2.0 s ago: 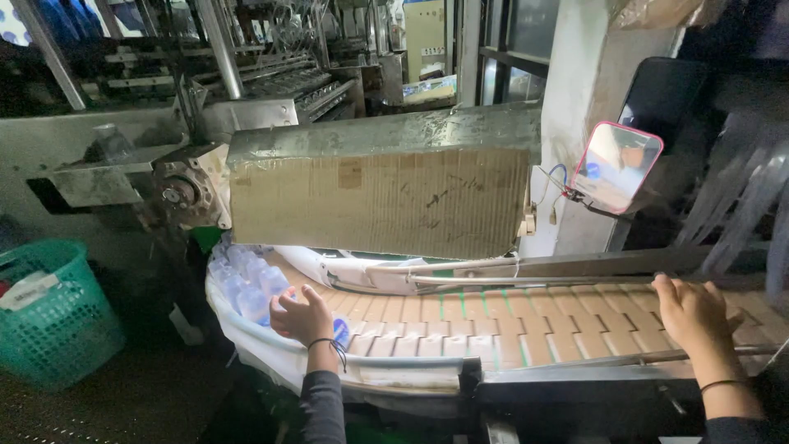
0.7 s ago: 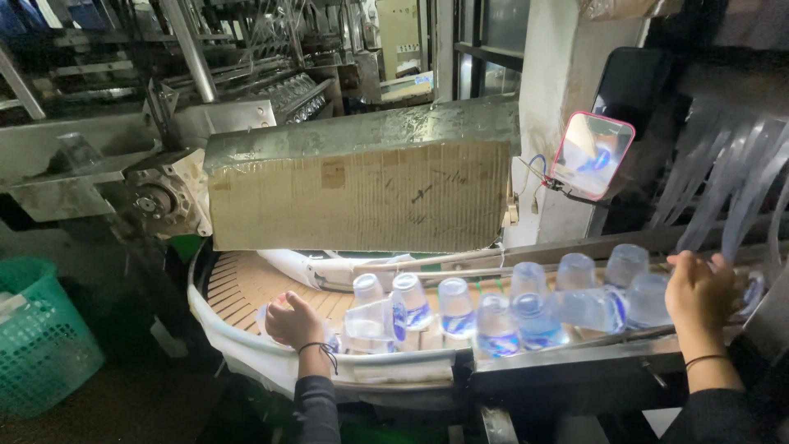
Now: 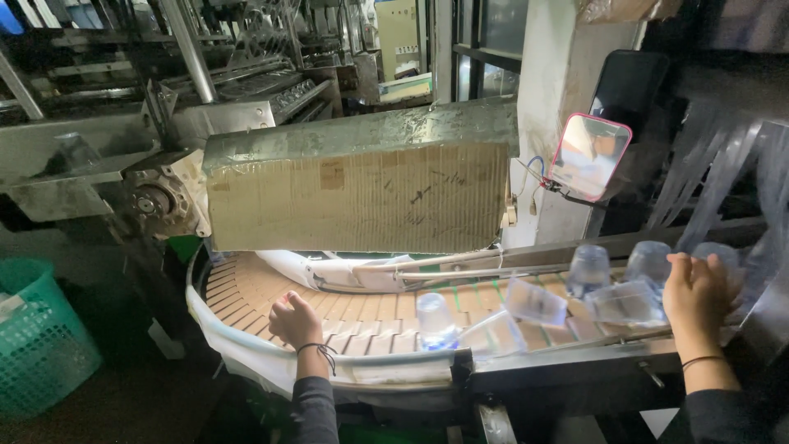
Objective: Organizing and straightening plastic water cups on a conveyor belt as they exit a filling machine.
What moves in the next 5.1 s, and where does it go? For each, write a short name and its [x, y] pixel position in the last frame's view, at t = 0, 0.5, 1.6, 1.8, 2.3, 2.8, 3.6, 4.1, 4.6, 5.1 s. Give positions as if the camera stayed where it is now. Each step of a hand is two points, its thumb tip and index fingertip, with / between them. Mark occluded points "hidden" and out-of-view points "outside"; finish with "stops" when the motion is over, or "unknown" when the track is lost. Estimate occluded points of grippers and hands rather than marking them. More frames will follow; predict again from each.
left hand: [288, 294]/[289, 300] [302, 290]/[307, 294] [284, 299]/[281, 301] [283, 298]/[280, 303] [284, 297]/[284, 301] [282, 297]/[282, 302] [281, 298]/[287, 299] [283, 301]/[280, 303] stops
right hand: [684, 260]/[670, 259] [675, 259]/[653, 265] [668, 260]/[659, 270] [673, 260]/[656, 267] [677, 260]/[654, 264] [686, 260]/[690, 263] [674, 262]/[663, 267] [681, 266]/[668, 266] [676, 263]/[661, 268] [673, 262]/[657, 272]

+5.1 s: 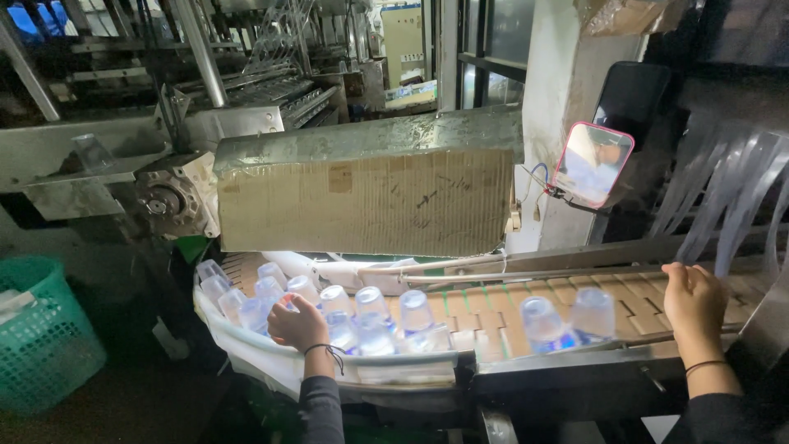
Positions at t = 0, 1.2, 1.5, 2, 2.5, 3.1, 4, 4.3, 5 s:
right hand: [676, 267]/[660, 277] [714, 266]/[711, 264] [705, 271]/[695, 266] [686, 271]/[673, 272] [696, 266]/[692, 268] [684, 271]/[667, 275] [713, 266]/[710, 265] [681, 270]/[673, 284] [706, 278]/[691, 270]

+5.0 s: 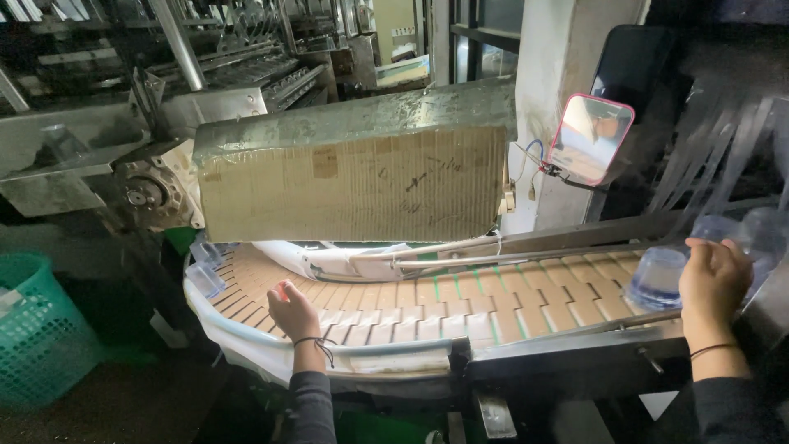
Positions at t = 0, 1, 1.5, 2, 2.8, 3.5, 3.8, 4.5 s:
clear plastic water cup: hidden hidden hidden hidden hidden [630, 283] [630, 283] [734, 245]
right hand: [703, 252]/[688, 244] [686, 245]/[672, 243] [678, 245]/[661, 251] [694, 251]/[675, 247] [696, 242]/[693, 245] [715, 247]/[720, 237] [717, 248]/[728, 234] [699, 248]/[712, 233]

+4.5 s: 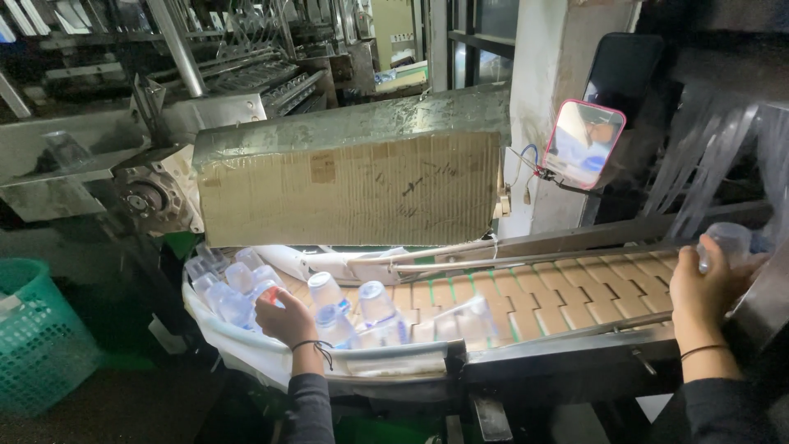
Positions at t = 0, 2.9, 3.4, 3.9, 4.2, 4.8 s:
left hand: [276, 293]/[275, 292] [372, 329]/[365, 315] [373, 356]/[370, 350] stops

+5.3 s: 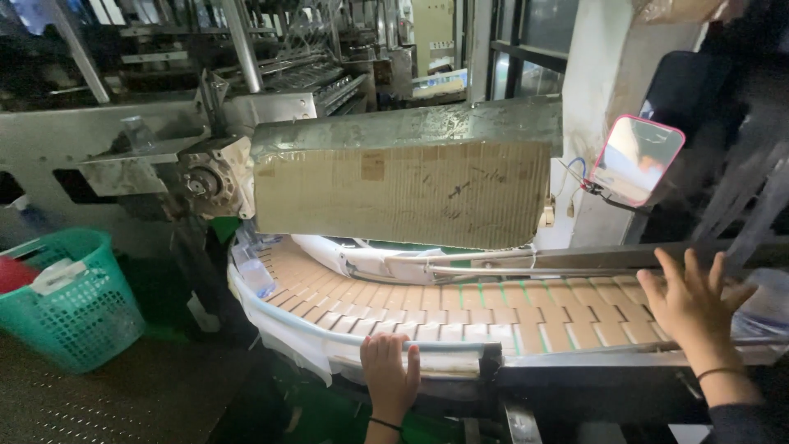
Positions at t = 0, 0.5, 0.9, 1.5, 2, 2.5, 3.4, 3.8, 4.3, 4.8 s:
left hand: [413, 345]/[409, 343] [336, 303]/[312, 294] [339, 277]/[333, 273] [307, 276]/[302, 279] [312, 275]/[308, 279] [318, 276]/[317, 278] [319, 276]/[319, 279] [315, 276]/[315, 277] stops
right hand: [638, 280]/[653, 256] [621, 280]/[623, 282] [626, 282]/[622, 284] [676, 260]/[661, 263] [704, 265]/[673, 272] [694, 262]/[668, 275] [699, 266]/[680, 268] [695, 265]/[671, 267] [693, 265]/[669, 270] [686, 264]/[664, 272]

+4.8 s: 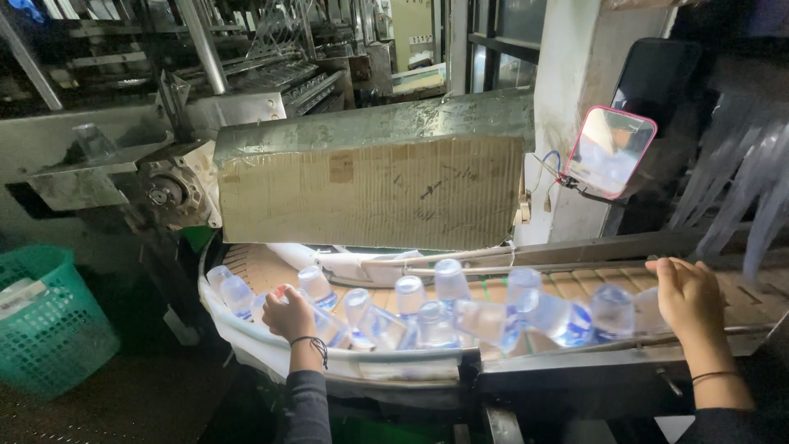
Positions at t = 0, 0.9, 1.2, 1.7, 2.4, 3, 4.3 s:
left hand: [285, 292]/[285, 292] [289, 288]/[290, 288] [291, 289]/[298, 288] [296, 285]/[303, 286] [301, 284]/[307, 284] [289, 283]/[296, 281] [274, 290]/[272, 291]
right hand: [669, 259]/[647, 267] [690, 265]/[678, 268] [680, 264]/[681, 273] [664, 268]/[665, 278] [651, 271]/[651, 276] [647, 272]/[647, 273] [690, 261]/[671, 264]

